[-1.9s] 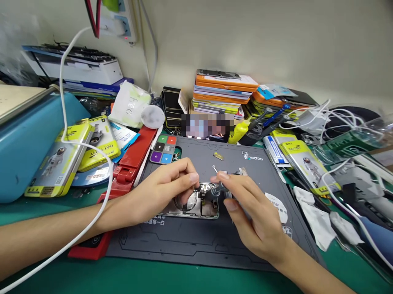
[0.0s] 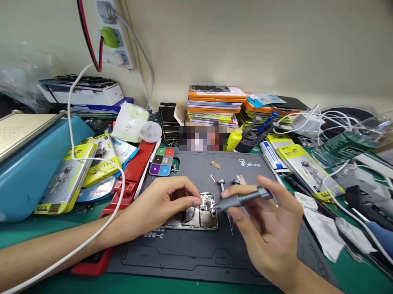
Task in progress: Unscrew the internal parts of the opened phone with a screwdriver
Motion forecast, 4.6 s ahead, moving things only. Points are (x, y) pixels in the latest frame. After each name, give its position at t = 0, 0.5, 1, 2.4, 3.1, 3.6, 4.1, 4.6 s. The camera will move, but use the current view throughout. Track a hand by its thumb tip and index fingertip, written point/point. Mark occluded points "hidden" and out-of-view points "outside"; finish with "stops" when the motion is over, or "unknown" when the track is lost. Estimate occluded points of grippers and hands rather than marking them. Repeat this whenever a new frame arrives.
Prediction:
gray precision screwdriver: (241, 199) (233, 191) (234, 189) (224, 199) (219, 198) (217, 203) (215, 207) (217, 208)
left hand: (201, 197)/(198, 203) (200, 204)/(204, 211) (202, 206)/(203, 208) (194, 194)/(200, 199) (195, 198)/(199, 202) (197, 197)/(201, 203) (199, 198)/(203, 199) (193, 190)/(200, 183)
right hand: (233, 206)/(254, 178) (236, 196)/(246, 165) (236, 192)/(244, 164) (224, 209)/(226, 182) (225, 209)/(218, 183) (230, 209)/(217, 186) (227, 208)/(212, 188) (222, 210)/(212, 189)

